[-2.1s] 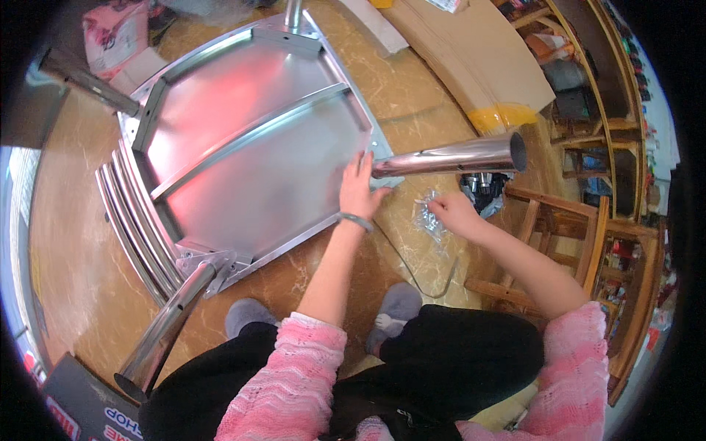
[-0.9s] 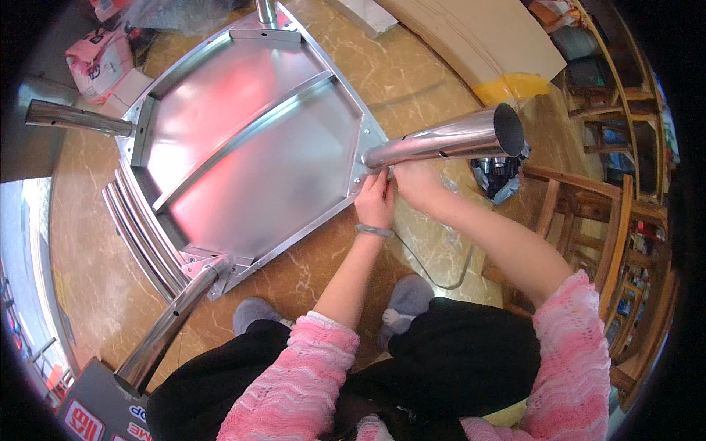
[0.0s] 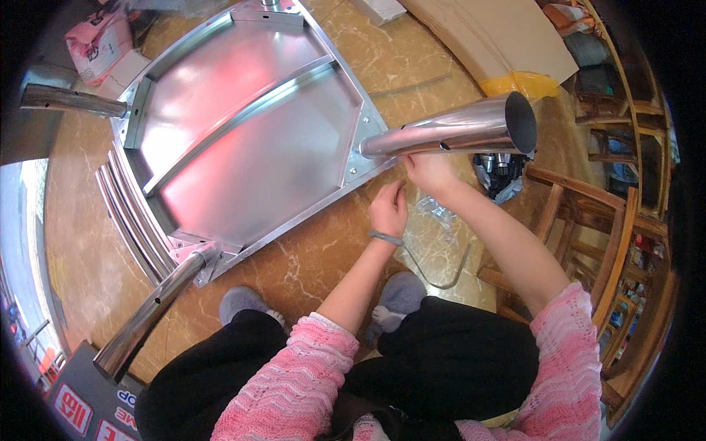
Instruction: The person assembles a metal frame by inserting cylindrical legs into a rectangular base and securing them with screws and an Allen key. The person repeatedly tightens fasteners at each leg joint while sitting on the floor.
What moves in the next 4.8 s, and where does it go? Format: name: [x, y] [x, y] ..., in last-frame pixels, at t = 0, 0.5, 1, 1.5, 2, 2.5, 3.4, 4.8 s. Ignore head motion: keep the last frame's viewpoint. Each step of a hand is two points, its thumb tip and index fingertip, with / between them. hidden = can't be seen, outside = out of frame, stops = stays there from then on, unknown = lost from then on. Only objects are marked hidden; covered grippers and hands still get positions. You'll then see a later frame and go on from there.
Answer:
left hand: [400, 190]/[401, 181] [404, 192]/[403, 184] [402, 160]/[396, 148] [392, 158]/[392, 153] [390, 159]/[390, 154] [391, 172]/[389, 158] [436, 153]/[428, 78] [588, 158]/[559, 66]
right hand: [404, 154]/[402, 151] [400, 158]/[401, 155] [390, 152]/[389, 151] [412, 162]/[395, 158] [406, 158]/[390, 156] [391, 150]/[387, 152] [469, 151]/[478, 141] [599, 173]/[603, 105]

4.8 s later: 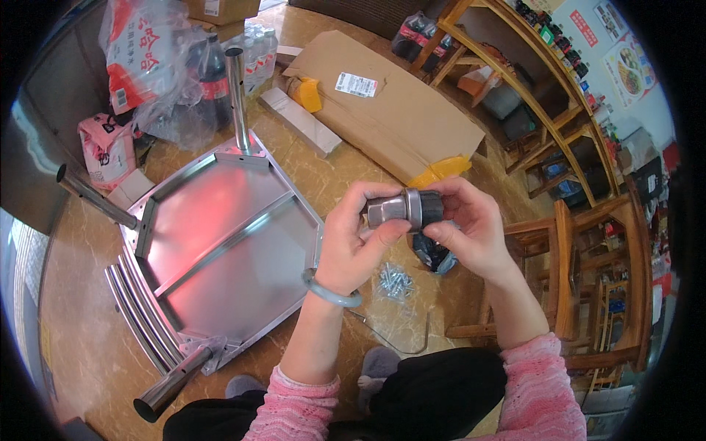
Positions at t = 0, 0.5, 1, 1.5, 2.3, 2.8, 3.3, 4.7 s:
steel and black leg foot: [405, 209] [389, 216] [397, 189] [418, 177] [411, 215] [426, 227] [442, 240] [350, 202]
left hand: [409, 228]/[393, 189] [371, 193]/[374, 206] [399, 159]/[396, 170] [460, 195]/[428, 157] [400, 246]/[395, 223] [404, 242]/[400, 226] [414, 249]/[407, 239] [373, 214]/[357, 198]
right hand: [424, 230]/[426, 193] [399, 215]/[407, 199] [441, 172]/[413, 186] [458, 168]/[417, 175] [415, 229]/[412, 201] [423, 233]/[426, 215] [430, 261]/[437, 226] [407, 216]/[410, 170]

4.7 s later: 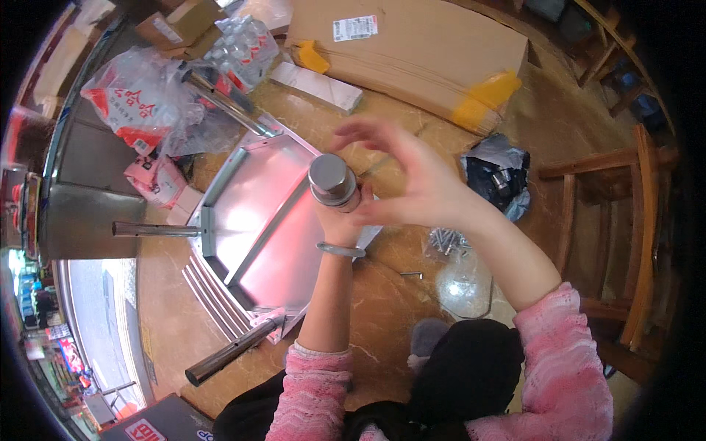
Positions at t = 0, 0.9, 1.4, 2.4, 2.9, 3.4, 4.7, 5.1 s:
steel table frame with legs: [268, 229] [272, 232] [311, 205] [292, 208] [300, 205] [311, 198] stops
steel and black leg foot: [332, 180] [358, 139] [350, 55] [406, 34] hidden hidden hidden hidden
steel bolt: [411, 275] [411, 275] [408, 273] [419, 265] [462, 249] [413, 281] [497, 241] [474, 252]
left hand: [370, 183]/[348, 168] [376, 171]/[362, 160] [388, 120]/[366, 96] [330, 315]/[331, 297] [330, 310]/[335, 295] [361, 291]/[366, 269] [352, 298]/[357, 275] [354, 296]/[358, 275]
right hand: [360, 200]/[349, 138] [390, 150]/[381, 127] [416, 282]/[414, 268] [421, 270]/[425, 263] [465, 251]/[471, 247] [404, 281]/[415, 289] [486, 240]/[487, 237] [473, 255]/[476, 248]

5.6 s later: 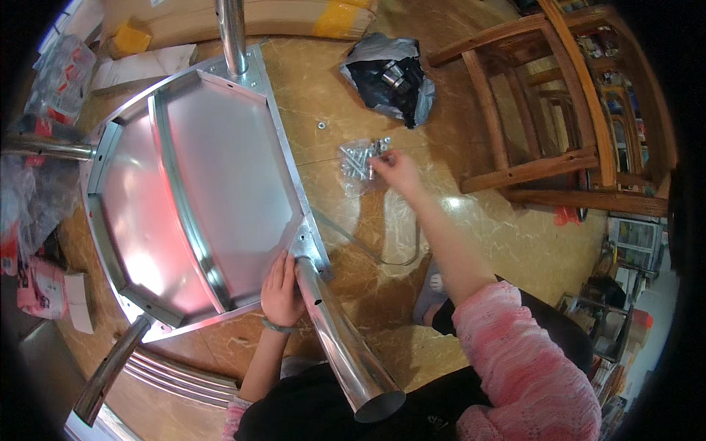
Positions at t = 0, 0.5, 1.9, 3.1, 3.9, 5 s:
clear bag of bolts: [362, 162] [357, 169] [348, 179] stops
left hand: [299, 279]/[289, 256] [300, 282]/[290, 256] [303, 288]/[290, 256] [304, 288]/[292, 254] [312, 289]/[295, 253] [312, 287]/[296, 252]
right hand: [372, 163]/[380, 159] [364, 182]/[359, 176] [359, 153]/[372, 151] [369, 141]/[377, 137] [352, 167]/[353, 160] [325, 234]/[317, 230]

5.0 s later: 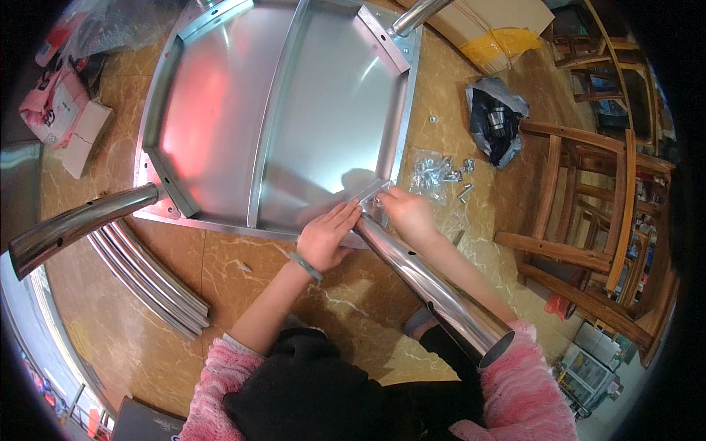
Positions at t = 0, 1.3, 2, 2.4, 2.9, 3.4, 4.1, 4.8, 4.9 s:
steel bolt: hidden hidden [460, 199] [407, 224] hidden hidden hidden hidden hidden
left hand: [348, 250]/[360, 209] [341, 220]/[354, 191] [372, 204]/[372, 198] [366, 199]/[373, 188] [343, 239]/[347, 213] [342, 237]/[348, 214] [340, 246]/[346, 216] [337, 255]/[351, 239] [333, 257]/[347, 240]
right hand: [388, 209]/[384, 201] [448, 207]/[449, 207] [458, 199]/[462, 198] [405, 226]/[407, 216] [392, 243]/[390, 229] [372, 240]/[373, 226] [364, 231]/[357, 225] [369, 247]/[369, 239] [384, 235]/[385, 233]

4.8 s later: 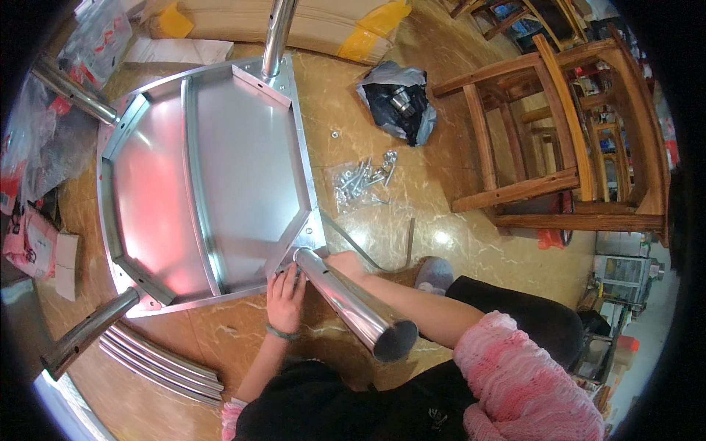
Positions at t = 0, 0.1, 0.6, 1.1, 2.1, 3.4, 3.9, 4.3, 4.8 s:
small steel nut: hidden hidden [376, 174] [332, 302] [290, 266] hidden hidden hidden hidden
steel bolt: [377, 200] [377, 200] [377, 200] [377, 200] [377, 200] [377, 200] [377, 200] [377, 200] [391, 204]
left hand: [299, 291]/[304, 273] [298, 294]/[303, 275] [296, 294]/[303, 275] [294, 295]/[293, 273] [291, 283]/[283, 271] [291, 286]/[284, 275] [287, 287]/[278, 274] [289, 276]/[280, 272] [284, 280]/[277, 273]
right hand: [329, 272]/[328, 265] [336, 257]/[338, 254] [378, 178]/[377, 170] [331, 308]/[327, 304] [294, 270]/[295, 266] [297, 271]/[298, 265] [291, 293]/[300, 293] [397, 201]/[400, 204] [399, 214]/[401, 209]

